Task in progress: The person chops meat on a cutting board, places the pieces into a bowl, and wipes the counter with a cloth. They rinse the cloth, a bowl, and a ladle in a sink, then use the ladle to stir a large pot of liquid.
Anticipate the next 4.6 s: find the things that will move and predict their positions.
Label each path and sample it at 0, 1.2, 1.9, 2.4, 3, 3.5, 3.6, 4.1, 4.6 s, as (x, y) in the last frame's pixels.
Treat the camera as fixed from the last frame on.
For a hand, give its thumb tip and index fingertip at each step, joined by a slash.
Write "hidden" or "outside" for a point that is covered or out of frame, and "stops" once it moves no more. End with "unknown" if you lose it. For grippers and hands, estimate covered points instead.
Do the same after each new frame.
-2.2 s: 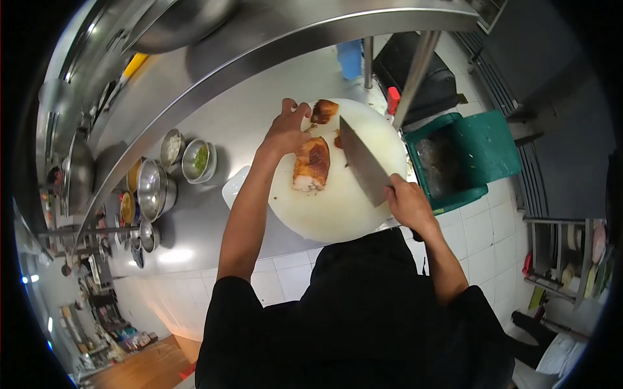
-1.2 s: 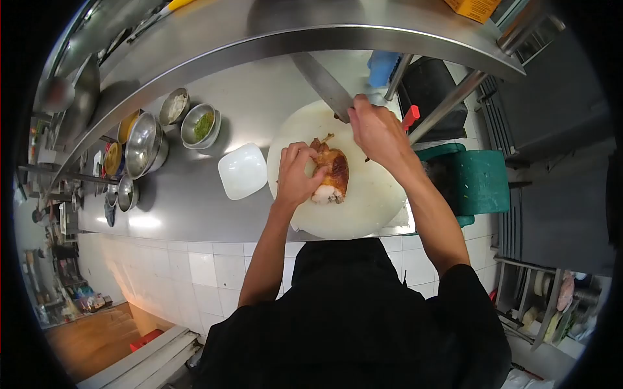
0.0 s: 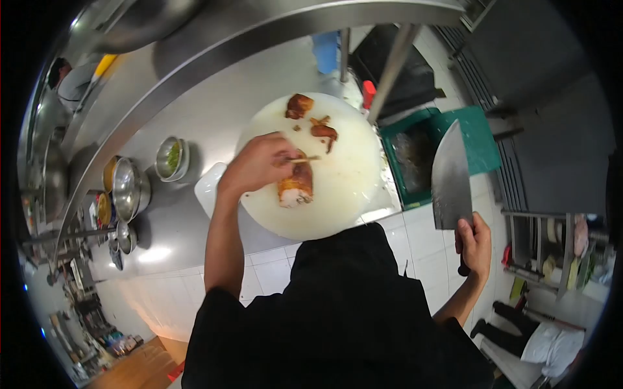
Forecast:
steel cleaver: (452, 185) (491, 220) (379, 189) (343, 170) (305, 149) (316, 180) (309, 179) (307, 187) (346, 184)
large roast chicken section: (296, 183) (296, 183) (286, 183) (303, 190) (306, 187) (307, 182) (307, 182) (317, 170) (317, 170)
left hand: (288, 165)/(288, 159) (390, 148)/(394, 147) (270, 188)/(273, 162) (307, 221)/(286, 201) (310, 206)/(297, 188) (305, 208)/(293, 191) (298, 206)/(289, 190) (315, 138)/(320, 118) (284, 156)/(274, 136)
right hand: (462, 218)/(464, 232) (488, 249)/(483, 256) (403, 220)/(407, 223) (366, 198)/(373, 204) (331, 174)/(341, 173) (347, 189)/(354, 183) (341, 191)/(348, 182) (333, 196)/(331, 185) (361, 219)/(373, 222)

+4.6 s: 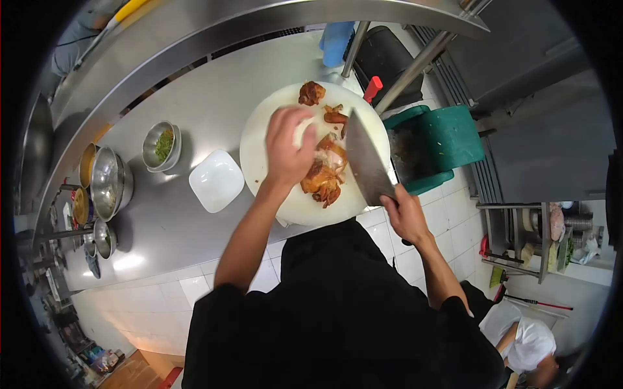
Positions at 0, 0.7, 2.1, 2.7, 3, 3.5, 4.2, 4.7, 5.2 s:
steel cleaver: (368, 165) (403, 153) (373, 149) (304, 165) (304, 171) (295, 165) (343, 139) (385, 137) (290, 154)
large roast chicken section: (332, 154) (332, 154) (305, 171) (300, 178) (296, 176) (296, 176) (306, 177) (307, 161) (294, 174)
roast chicken thigh piece: (321, 183) (291, 111) (282, 109) stops
left hand: (321, 132)/(313, 110) (300, 124)/(291, 91) (315, 196)/(314, 191) (276, 180)/(264, 181) (263, 154)/(253, 151) (290, 130)/(285, 111) (312, 200)/(311, 166) (328, 167)/(305, 145) (290, 193)/(284, 181)
right hand: (384, 198)/(394, 201) (414, 183)/(420, 187) (399, 181)/(397, 177) (354, 186)/(354, 180) (352, 179)/(346, 172) (321, 173)/(321, 167) (373, 170)/(377, 166) (405, 171)/(405, 167) (330, 184)/(331, 176)

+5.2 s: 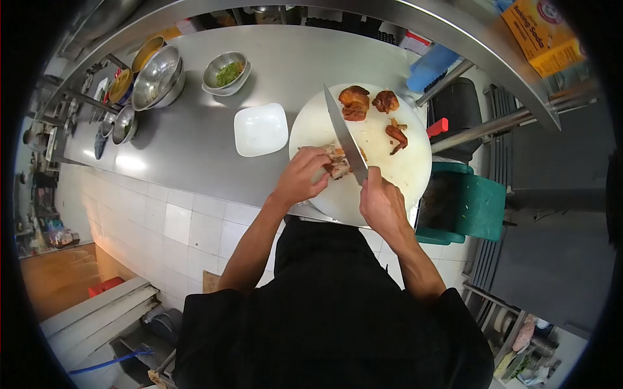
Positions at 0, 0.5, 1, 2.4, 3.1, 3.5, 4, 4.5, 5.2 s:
steel cleaver: (348, 141) (334, 131) (401, 193) (290, 127) (401, 198) (417, 213) (422, 220) (427, 215) (418, 201)
large roast chicken section: (337, 161) (339, 160) (348, 155) hidden (223, 148) stops
small roast chicken chunk: (386, 101) (386, 101) (386, 101) (386, 101) (386, 101) (386, 101) (386, 101) (390, 104) (332, 151)
square white bowl: (261, 129) (261, 129) (261, 129) (261, 129) (222, 148) stops
left hand: (325, 175)/(328, 161) (327, 176)/(327, 160) (339, 171)/(336, 153) (264, 128)/(263, 117) (197, 129)/(197, 135) (378, 117)/(389, 107) (401, 138)/(408, 126) (393, 111)/(394, 103) (291, 149)/(306, 132)
right hand: (367, 186)/(372, 179) (359, 169)/(361, 161) (423, 204)/(424, 216) (309, 112)/(322, 115) (414, 220)/(417, 226) (424, 250)/(421, 235) (423, 256)/(422, 242) (426, 252)/(427, 241) (426, 242)/(425, 229)

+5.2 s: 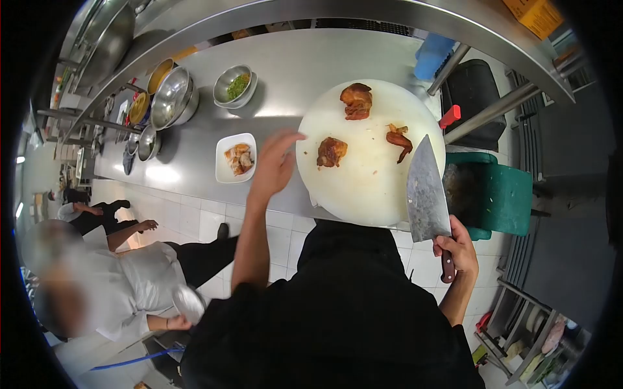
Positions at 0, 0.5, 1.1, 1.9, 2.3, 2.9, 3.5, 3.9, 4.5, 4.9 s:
steel cleaver: (427, 196) (432, 192) (310, 109) (445, 159) (460, 189) (457, 177) (446, 168) (437, 164) (445, 174) (452, 180)
small roast chicken chunk: (331, 152) (313, 152) (323, 164) (331, 159) (335, 157) (335, 157) (335, 157) (335, 157) (345, 157) (343, 158)
roast chicken wing: (399, 141) (399, 141) (399, 141) (399, 141) (401, 142) (404, 143) (318, 151) (320, 156) (328, 155) (332, 155)
left hand: (292, 154)/(302, 136) (310, 139)/(306, 144) (319, 179)/(311, 172) (333, 170)/(325, 141) (402, 152)/(411, 148) (401, 161)/(398, 144) (317, 161)/(310, 150) (322, 168)/(319, 150) (345, 175)/(344, 138) (317, 157)/(349, 137)
right hand: (437, 240)/(436, 226) (440, 234)/(440, 222) (348, 158)/(354, 152) (450, 198)/(452, 205) (460, 226)/(458, 230) (460, 214)/(458, 221) (453, 206)/(452, 213) (447, 202)/(446, 210) (449, 214)/(451, 221) (454, 220)/(455, 226)

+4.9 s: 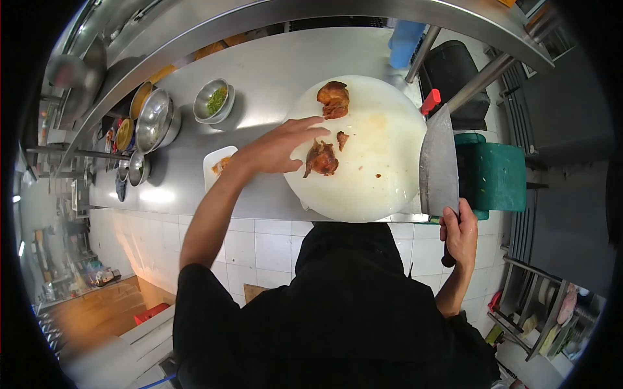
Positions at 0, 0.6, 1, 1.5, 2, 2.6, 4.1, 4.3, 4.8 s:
steel cleaver: (439, 167) (435, 168) (371, 134) (311, 130) (297, 135) (394, 121) (400, 185) (393, 187) (389, 183)
small roast chicken chunk: (324, 159) (321, 164) (328, 167) (320, 167) (311, 166) (317, 163) (327, 156) stops
roast chicken wing: (313, 159) (321, 151) (340, 163) stops
left hand: (299, 162)/(328, 138) (330, 160)/(311, 147) (319, 183)/(310, 166) (323, 181)/(315, 175) (322, 182)/(316, 177) (314, 191)/(309, 186) (330, 179)/(336, 168) (328, 183)/(321, 162) (334, 174)/(310, 150)
right hand: (447, 207)/(448, 214) (443, 210)/(444, 214) (392, 179)/(397, 172) (338, 170)/(343, 164) (327, 158)/(333, 155) (422, 150)/(422, 159) (428, 196)/(433, 202) (423, 197)/(428, 201) (419, 180)/(427, 182)

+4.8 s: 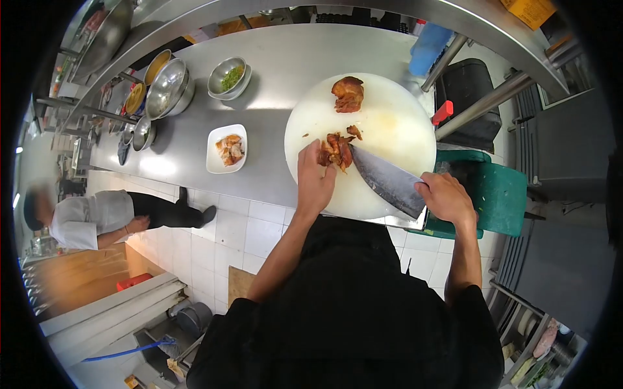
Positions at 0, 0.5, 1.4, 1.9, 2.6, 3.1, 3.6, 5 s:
steel cleaver: (389, 184) (403, 193) (408, 202) (430, 205) (431, 207) (456, 225) (474, 249) (360, 109)
roast chicken thigh piece: (348, 93) (348, 93) (348, 93) (348, 93) (348, 93) (348, 93) (348, 93) (336, 141)
small roast chicken chunk: (332, 150) (336, 152) hidden hidden (391, 131) stops
roast chicken wing: (345, 152) (342, 150) (356, 145) (399, 118) (399, 131) stops
left hand: (336, 166)/(316, 139) (353, 157)/(336, 139) (359, 155)/(352, 142) (408, 129)/(401, 116) (338, 136)/(350, 131) (379, 180)/(387, 174) (350, 75)/(353, 65) (321, 164)/(316, 148)
right hand: (419, 185)/(427, 189) (431, 202)/(437, 207) (432, 212)/(437, 221) (450, 223)/(453, 235) (452, 226)/(454, 238) (468, 248)/(463, 259) (481, 273)/(475, 285) (379, 158)/(385, 152)

